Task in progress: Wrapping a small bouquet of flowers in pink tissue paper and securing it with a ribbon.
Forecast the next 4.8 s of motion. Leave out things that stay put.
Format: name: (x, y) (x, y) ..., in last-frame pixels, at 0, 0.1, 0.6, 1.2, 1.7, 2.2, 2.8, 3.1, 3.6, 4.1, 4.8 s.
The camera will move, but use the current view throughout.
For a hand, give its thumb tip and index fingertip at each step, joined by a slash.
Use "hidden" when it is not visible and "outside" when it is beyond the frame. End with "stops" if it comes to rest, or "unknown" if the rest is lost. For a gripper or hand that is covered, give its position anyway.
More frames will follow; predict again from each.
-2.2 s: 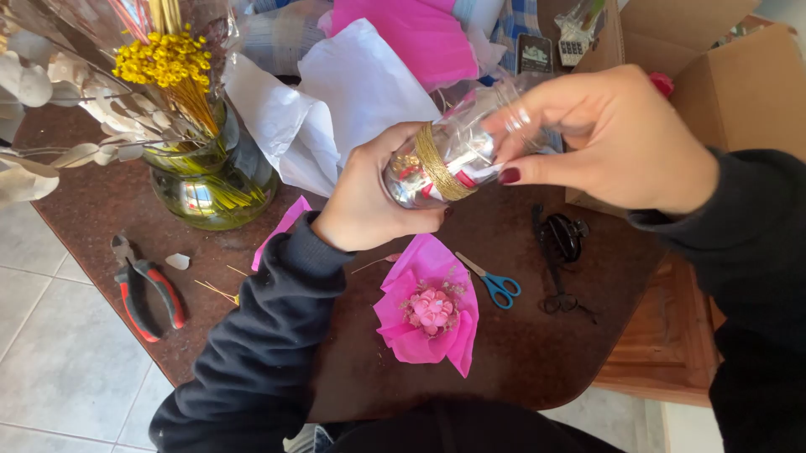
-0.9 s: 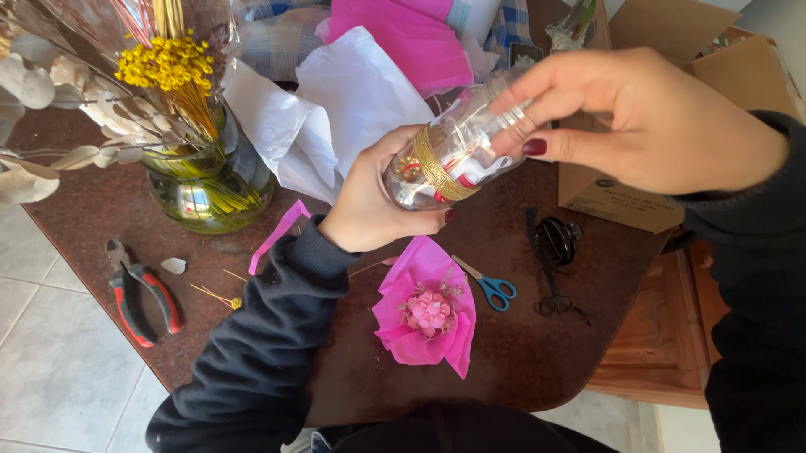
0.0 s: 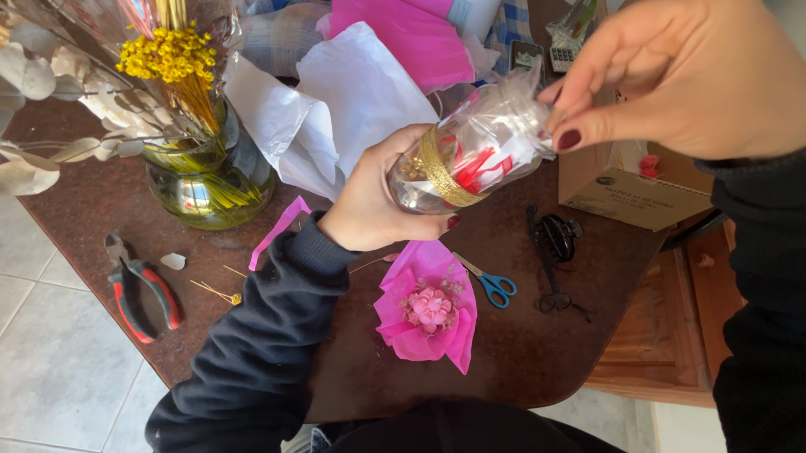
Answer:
glass jar with gold band: (466, 151) (470, 151) (499, 164) (556, 156) (531, 177) (524, 194) stops
white ribbon: (519, 146) (539, 130) (606, 0) (549, 216) (506, 245) (559, 234) (547, 267) (504, 261) (501, 261) (502, 261) (579, 212)
left hand: (450, 224)/(457, 141) (449, 224)/(453, 139) (455, 232)/(461, 152) (492, 224)/(508, 142) (488, 229)/(495, 185) (456, 213)/(449, 186) (528, 297)/(546, 240) (490, 251)/(501, 233) (488, 249)/(491, 238) (487, 252)/(491, 238) (476, 253)/(497, 212)
right hand: (569, 125)/(570, 102) (583, 94)/(576, 84) outside (575, 220)/(567, 161) (515, 240)/(515, 190) (583, 232)/(575, 177) (557, 234)/(554, 177) (563, 231)/(563, 182) (525, 271)/(534, 263) (506, 271)/(519, 274) (757, 140)/(753, 148)

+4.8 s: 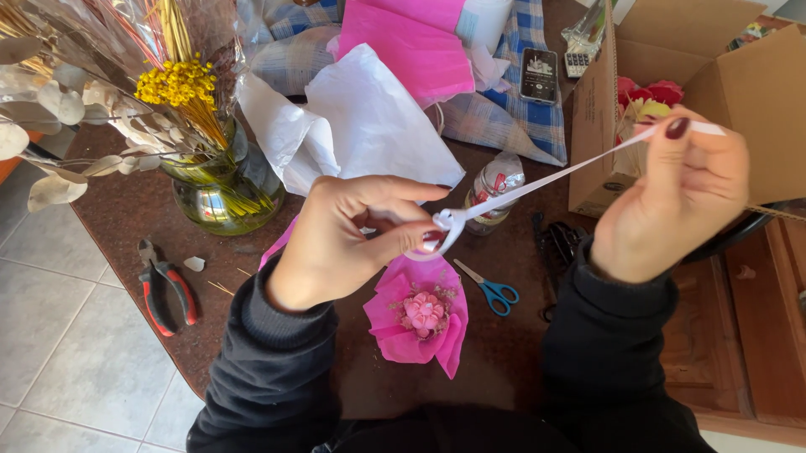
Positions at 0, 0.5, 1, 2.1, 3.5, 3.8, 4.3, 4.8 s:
white ribbon: (516, 194) (502, 127) (519, 209) (466, 239) (470, 245) (474, 269) (474, 258) (477, 263)
left hand: (421, 232)/(438, 194) (311, 142)/(307, 134) (345, 214)/(343, 208) (452, 231)/(454, 214) (455, 257)/(455, 246) (458, 265)/(464, 246) (457, 275)/(464, 253) (461, 259)/(463, 249)
right hand: (680, 122)/(679, 130) (758, 116)/(744, 114) (697, 138)/(746, 94) (487, 225)/(480, 212) (473, 246)/(491, 253) (483, 250)/(504, 259) (485, 264)/(491, 260) (491, 262)/(504, 262)

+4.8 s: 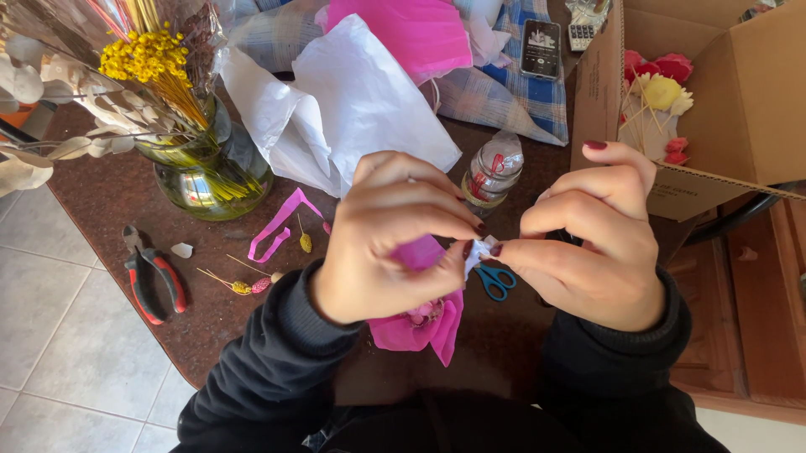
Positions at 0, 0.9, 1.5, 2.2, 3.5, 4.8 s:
white ribbon: (480, 252) (485, 252) (485, 247) (482, 250) (542, 202) (497, 239)
small bouquet in pink tissue paper: (419, 306) (419, 306) (419, 306) (419, 306) (419, 306) (395, 283)
left hand: (462, 247)/(465, 237) (451, 240)/(462, 217) (476, 246)/(471, 239) (466, 252)/(485, 238) (299, 213)/(297, 192) (378, 317)/(387, 287)
right hand: (494, 250)/(508, 251) (503, 241)/(524, 240) (489, 236)/(512, 238) (485, 243)/(512, 237) (563, 168)/(559, 167) (413, 314)/(411, 270)

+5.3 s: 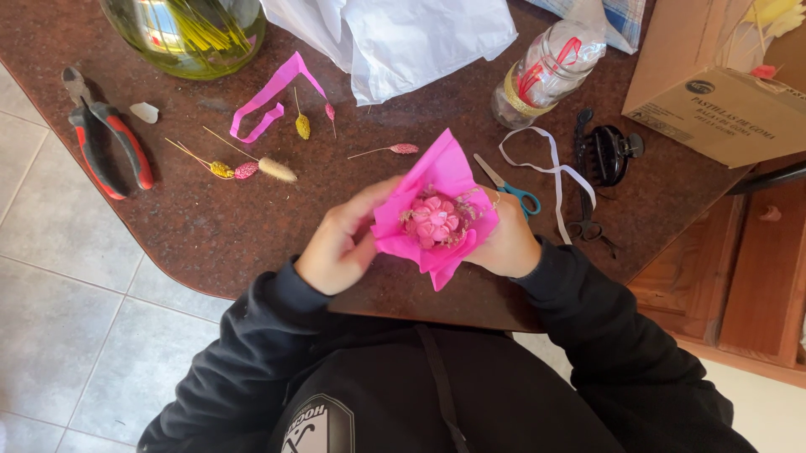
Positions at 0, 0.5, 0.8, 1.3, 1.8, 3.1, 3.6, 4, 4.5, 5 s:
small bouquet in pink tissue paper: (436, 216) (431, 234) (431, 245) (426, 238) (429, 229) (460, 168) (443, 172) (436, 172) (420, 163) (429, 214)
left hand: (373, 236)/(402, 181) (395, 243)/(413, 183) (394, 218)/(417, 188) (409, 210)/(403, 205) (395, 231)/(408, 204) (391, 217)/(397, 197) (421, 233)/(416, 203) (409, 220)/(402, 212) (405, 223)/(391, 202) (417, 249)/(405, 216)
right hand: (435, 246)/(441, 191) (438, 256)/(434, 213) (440, 255)/(429, 210) (438, 255)/(432, 216) (441, 256)/(436, 219) (483, 208)/(461, 131) (450, 227)/(449, 130) (438, 228)/(437, 172) (453, 236)/(442, 168) (439, 236)/(440, 192)

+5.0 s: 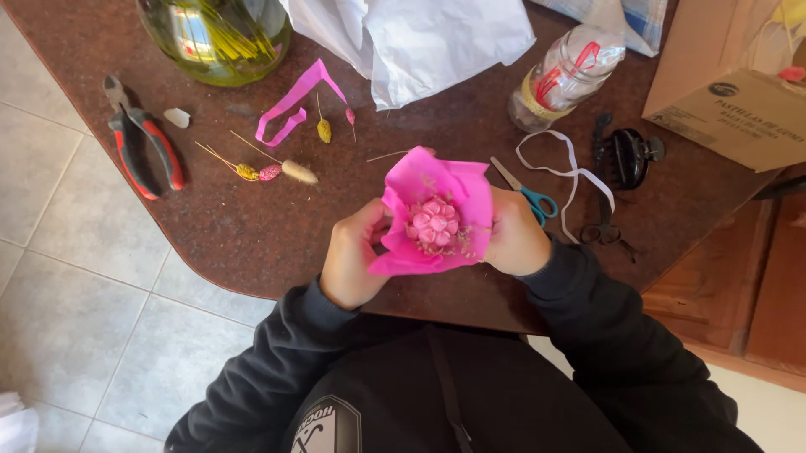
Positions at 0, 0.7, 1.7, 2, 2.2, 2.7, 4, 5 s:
white ribbon: (574, 174) (574, 174) (539, 146) (536, 133) (555, 140) (684, 96) (375, 247) (439, 218)
small bouquet in pink tissue paper: (432, 218) (437, 224) (440, 220) (435, 222) (435, 222) (435, 222) (428, 208) (418, 181)
left hand: (422, 253)/(410, 220) (417, 253)/(409, 221) (409, 253)/(384, 235) (319, 225)/(313, 213) (298, 161)/(295, 125) (493, 2)/(494, 24) (402, 249)/(386, 228) (377, 206)/(372, 201)
right hand: (444, 240)/(445, 197) (431, 252)/(419, 193) (537, 159)/(534, 148) (539, 149)/(540, 150) (592, 112)/(587, 104) (662, 18)/(649, 9) (445, 249)/(449, 216) (464, 209)/(459, 203)

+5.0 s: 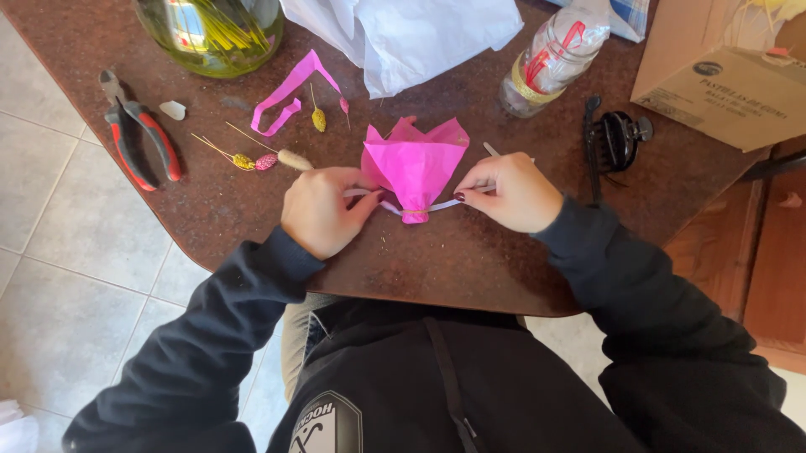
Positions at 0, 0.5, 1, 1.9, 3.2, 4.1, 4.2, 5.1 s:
white ribbon: (438, 206) (441, 199) (442, 198) (445, 196) (430, 171) (425, 206) (440, 221) (435, 212)
left hand: (376, 194)/(371, 190) (360, 199)/(359, 196) (350, 212)/(357, 201) (293, 148)/(297, 139) (433, 149)/(440, 138) (413, 148)/(440, 118) (442, 196)/(468, 184) (419, 222)/(428, 199)
right hand: (463, 198)/(458, 192) (471, 192)/(474, 186) (474, 197)/(479, 190) (503, 180)/(505, 173) (456, 120)/(456, 98) (468, 242)/(464, 243) (456, 226)/(447, 231) (439, 213)/(437, 204)

